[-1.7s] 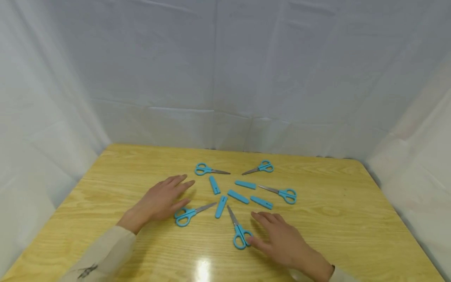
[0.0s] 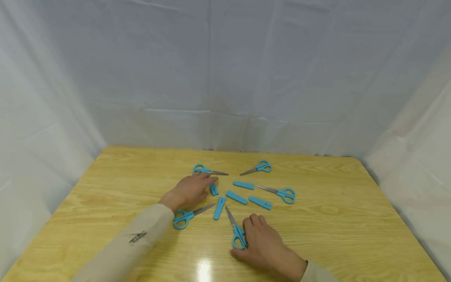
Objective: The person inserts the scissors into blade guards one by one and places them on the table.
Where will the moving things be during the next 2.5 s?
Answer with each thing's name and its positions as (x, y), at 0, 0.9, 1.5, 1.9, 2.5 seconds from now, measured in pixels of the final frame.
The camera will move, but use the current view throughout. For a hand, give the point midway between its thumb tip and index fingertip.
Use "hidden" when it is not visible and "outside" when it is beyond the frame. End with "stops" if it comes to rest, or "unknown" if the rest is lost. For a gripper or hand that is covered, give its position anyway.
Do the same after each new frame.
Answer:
left hand: (208, 184) (205, 185) (202, 186) (202, 186) (195, 189)
right hand: (232, 235) (232, 234) (236, 236) (238, 236) (241, 235)

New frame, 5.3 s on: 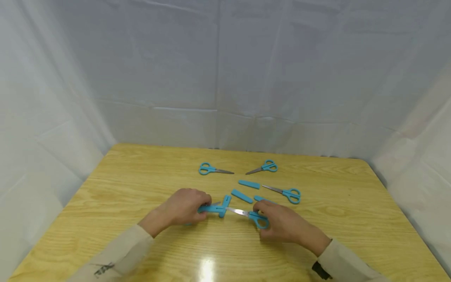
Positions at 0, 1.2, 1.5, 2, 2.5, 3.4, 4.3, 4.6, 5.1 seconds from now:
blue-handled scissors: (252, 215) (245, 217) (243, 217) (243, 217) (242, 219) (240, 223) (253, 214) (271, 206) (299, 196)
blue blade guard: (212, 209) (219, 215) (220, 215) (222, 217) (223, 218) (226, 222) (238, 206) (258, 197) (290, 185)
left hand: (200, 209) (208, 214) (207, 215) (209, 216) (210, 218) (211, 221) (212, 205) (209, 201) (226, 202)
right hand: (251, 219) (244, 220) (242, 217) (243, 216) (242, 217) (237, 223) (250, 217) (267, 209) (292, 200)

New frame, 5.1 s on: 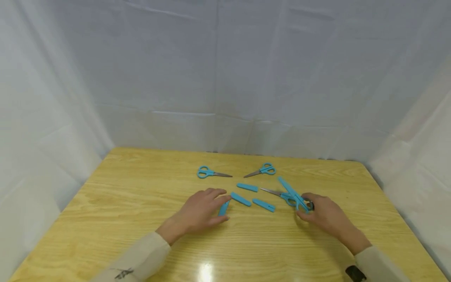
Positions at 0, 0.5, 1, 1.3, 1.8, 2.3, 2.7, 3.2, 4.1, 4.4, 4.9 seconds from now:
blue-handled scissors: (297, 198) (315, 198) (320, 197) (319, 201) (319, 202) (318, 201) hidden hidden hidden hidden hidden
blue blade guard: (288, 187) (306, 186) (312, 187) (312, 191) (314, 192) (312, 185) stops
left hand: (224, 205) (243, 207) (265, 217) (274, 222) (272, 222) (259, 205) (258, 202) (258, 204) (257, 205) stops
right hand: (290, 203) (307, 202) (313, 203) (312, 207) (310, 208) (303, 200) (289, 197) (281, 195) stops

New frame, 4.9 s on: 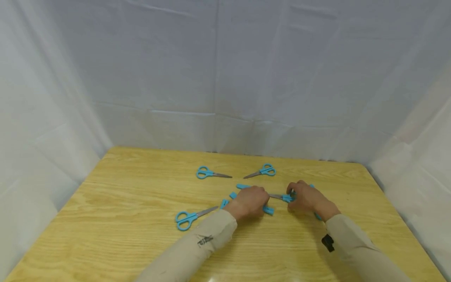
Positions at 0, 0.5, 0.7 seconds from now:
blue blade guard: (267, 210) (267, 208) (263, 199)

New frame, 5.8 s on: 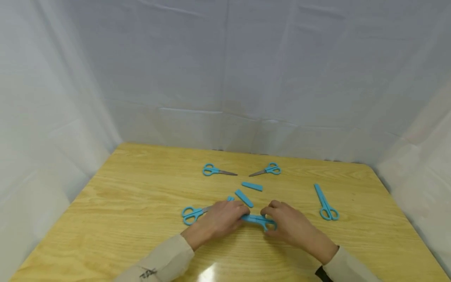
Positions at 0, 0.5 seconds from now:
blue-handled scissors: (261, 220) (269, 210)
blue blade guard: (249, 219) (254, 206)
left hand: (239, 215) (242, 204)
right hand: (256, 222) (264, 213)

